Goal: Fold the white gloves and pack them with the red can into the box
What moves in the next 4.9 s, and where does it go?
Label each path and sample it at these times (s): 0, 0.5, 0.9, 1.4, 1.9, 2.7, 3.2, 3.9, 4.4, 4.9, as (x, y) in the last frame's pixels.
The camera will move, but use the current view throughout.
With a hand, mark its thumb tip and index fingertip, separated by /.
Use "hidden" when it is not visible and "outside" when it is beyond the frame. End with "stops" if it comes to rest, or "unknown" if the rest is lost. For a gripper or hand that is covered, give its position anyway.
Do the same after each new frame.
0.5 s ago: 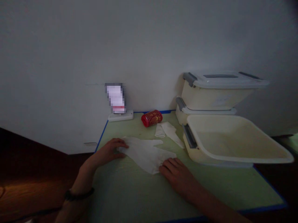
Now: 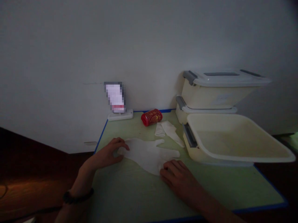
white glove: (149, 155) (148, 148) (147, 151) (148, 148) (148, 147) (144, 148) (146, 161) (152, 174) (151, 171) (152, 171)
left hand: (122, 157)/(129, 151) (125, 150)/(132, 142) (121, 148)/(126, 147) (123, 144)/(123, 145) (135, 148)/(138, 140) (128, 141)/(125, 143) (125, 135)/(123, 129) (142, 136)/(136, 126) (138, 133)/(133, 129) (139, 135)/(137, 133)
right hand: (164, 177)/(161, 175) (171, 159)/(168, 164) (167, 160)/(163, 160) (167, 147)/(165, 145) (147, 164)/(145, 147) (153, 146)/(152, 146) (153, 164)/(151, 153) (146, 141)/(145, 132) (143, 135)/(144, 134) (144, 136)/(145, 136)

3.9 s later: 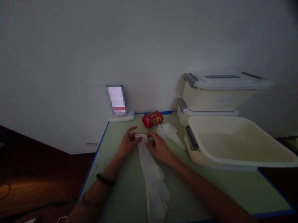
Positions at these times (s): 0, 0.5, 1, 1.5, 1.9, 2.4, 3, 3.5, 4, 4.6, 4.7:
white glove: (153, 177) (152, 173) (152, 174) (152, 174) (153, 173) (151, 173) (151, 170) (151, 169) (149, 168) (148, 173) (148, 173)
left hand: (142, 138)/(137, 128) (139, 135)/(134, 130) (140, 137)/(138, 135) (139, 138)/(138, 138) (139, 135)/(138, 135) (139, 135)/(135, 129) (141, 136)/(138, 130) (145, 149)/(145, 142) (144, 151)/(145, 149) (142, 153)/(145, 152) (142, 153)/(145, 153)
right hand: (147, 143)/(146, 134) (144, 137)/(145, 136) (145, 138)/(146, 138) (143, 140)/(143, 140) (144, 136)/(146, 130) (143, 136)/(142, 132) (144, 132)/(145, 128) (143, 134)/(142, 127) (146, 150)/(142, 142) (158, 178)/(152, 179) (158, 180)/(152, 180)

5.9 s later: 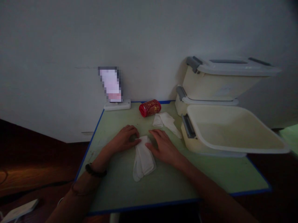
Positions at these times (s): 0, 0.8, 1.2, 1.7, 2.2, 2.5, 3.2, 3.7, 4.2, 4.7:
white glove: (145, 157) (148, 143) (149, 143) (150, 143) (149, 140) (149, 140) (150, 143) (151, 143) (152, 138) (154, 137)
left hand: (141, 141)/(139, 139) (148, 143)/(147, 138) (145, 137)/(146, 138) (142, 144)/(138, 146) (143, 149)/(141, 153) (142, 150)/(141, 155) (148, 151)/(144, 143) (146, 153)/(145, 153) (156, 156)/(155, 151) (156, 152)/(156, 149)
right hand: (148, 145)/(148, 134) (152, 136)/(151, 131) (152, 135)/(151, 133) (153, 146)/(153, 135) (151, 150)/(149, 150) (148, 157)/(147, 154) (162, 136)/(159, 131) (161, 135)/(160, 136) (160, 141)/(161, 141) (161, 142)/(161, 144)

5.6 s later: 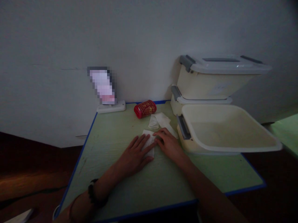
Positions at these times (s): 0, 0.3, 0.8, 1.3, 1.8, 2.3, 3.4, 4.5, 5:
white glove: (149, 141) (148, 140) (148, 143) (146, 146) (146, 146) (148, 145) (147, 146) (142, 143) (142, 143)
left hand: (152, 159)/(156, 143) (152, 159)/(156, 144) (153, 164)/(156, 144) (143, 158)/(140, 151) (140, 157)/(140, 159) (143, 164)/(143, 166) (144, 162)/(147, 145) (142, 140)/(142, 134) (140, 143)/(143, 136)
right hand: (157, 139)/(152, 135) (156, 139)/(151, 135) (155, 138)/(150, 133) (154, 138)/(151, 136) (154, 151)/(151, 151) (153, 150)/(151, 151) (153, 137)/(151, 132) (149, 139)/(147, 140) (147, 139)/(150, 141)

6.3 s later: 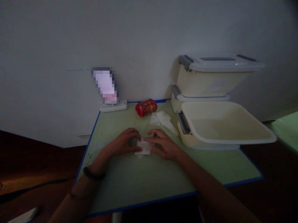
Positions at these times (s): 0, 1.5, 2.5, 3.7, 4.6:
white glove: (144, 147) (146, 137) (174, 124) (172, 140) (141, 146)
open cream plastic box: (223, 125) (223, 125) (223, 125) (173, 147) (164, 149)
left hand: (141, 150)/(141, 142) (144, 141)/(144, 138) (171, 137)/(167, 126) (135, 137)/(131, 120) (144, 121)/(143, 129)
right hand: (150, 149)/(144, 142) (148, 140)/(146, 135) (179, 124)/(173, 120) (177, 133)/(167, 126) (146, 148)/(140, 144)

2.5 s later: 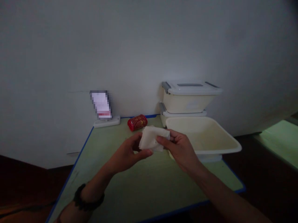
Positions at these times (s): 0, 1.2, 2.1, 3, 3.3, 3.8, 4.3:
white glove: (153, 138) (149, 152) (130, 161) (132, 160) (131, 159) (134, 160) (161, 146)
open cream plastic box: (203, 137) (155, 159) (149, 162) (149, 163) (149, 162) (153, 162) (188, 144)
left hand: (152, 150)/(151, 140) (122, 151)/(121, 135) (133, 136)/(132, 143) (134, 136)/(132, 143) (134, 135)/(135, 140) (126, 141)/(129, 138) (153, 119)/(155, 125)
right hand: (158, 138)/(155, 135) (155, 146)/(149, 140) (134, 162)/(129, 159) (137, 156)/(139, 160) (143, 149)/(144, 148) (175, 141)/(169, 134) (214, 123)/(206, 119)

